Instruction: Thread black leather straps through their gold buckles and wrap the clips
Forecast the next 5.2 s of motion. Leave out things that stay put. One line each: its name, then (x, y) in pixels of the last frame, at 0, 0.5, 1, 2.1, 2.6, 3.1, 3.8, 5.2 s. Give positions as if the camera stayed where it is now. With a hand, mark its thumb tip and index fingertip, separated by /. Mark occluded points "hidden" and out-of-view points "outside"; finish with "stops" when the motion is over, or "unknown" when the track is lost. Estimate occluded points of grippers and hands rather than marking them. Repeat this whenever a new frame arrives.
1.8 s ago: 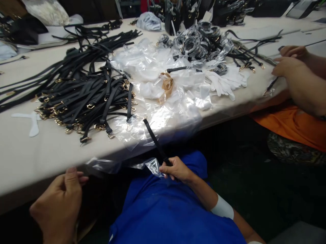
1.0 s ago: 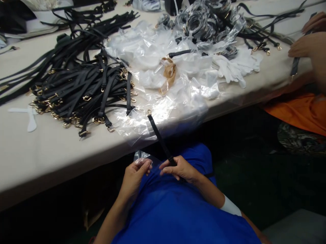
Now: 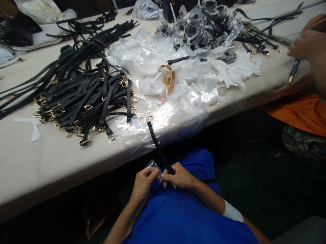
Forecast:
black leather strap with gold clip: (160, 152) (159, 150) (159, 154) (175, 173) (179, 182) (168, 193) (166, 194) (166, 176)
clear plastic sleeve: (153, 167) (154, 167) (157, 175) (142, 168) (144, 165) (144, 166) (141, 167) (147, 171)
left hand: (160, 170)/(159, 174) (161, 170)/(158, 179) (160, 174)/(164, 173) (138, 162)/(137, 168) (140, 161)/(139, 164) (141, 162)/(140, 167) (139, 162)/(139, 167) (150, 171)/(153, 169)
right hand: (160, 176)/(162, 181) (158, 180)/(164, 178) (158, 177)/(164, 188) (191, 190)/(185, 199) (197, 202)/(182, 192) (187, 216)/(178, 221) (183, 209)/(174, 210) (170, 179)/(168, 181)

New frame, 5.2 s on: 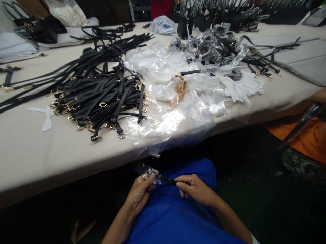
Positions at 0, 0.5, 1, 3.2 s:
right hand: (176, 184)/(172, 187) (173, 180)/(171, 186) (173, 179)/(172, 187) (163, 172)/(163, 164)

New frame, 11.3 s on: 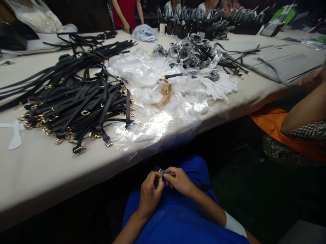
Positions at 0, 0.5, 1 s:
black leather strap with gold clip: (164, 174) (166, 173) (166, 158)
clear plastic sleeve: (160, 171) (162, 173) (156, 160)
left hand: (160, 177)/(161, 179) (162, 177)/(161, 179) (154, 159)/(151, 162)
right hand: (163, 175)/(164, 176) (166, 170)/(162, 163) (172, 158)/(164, 144)

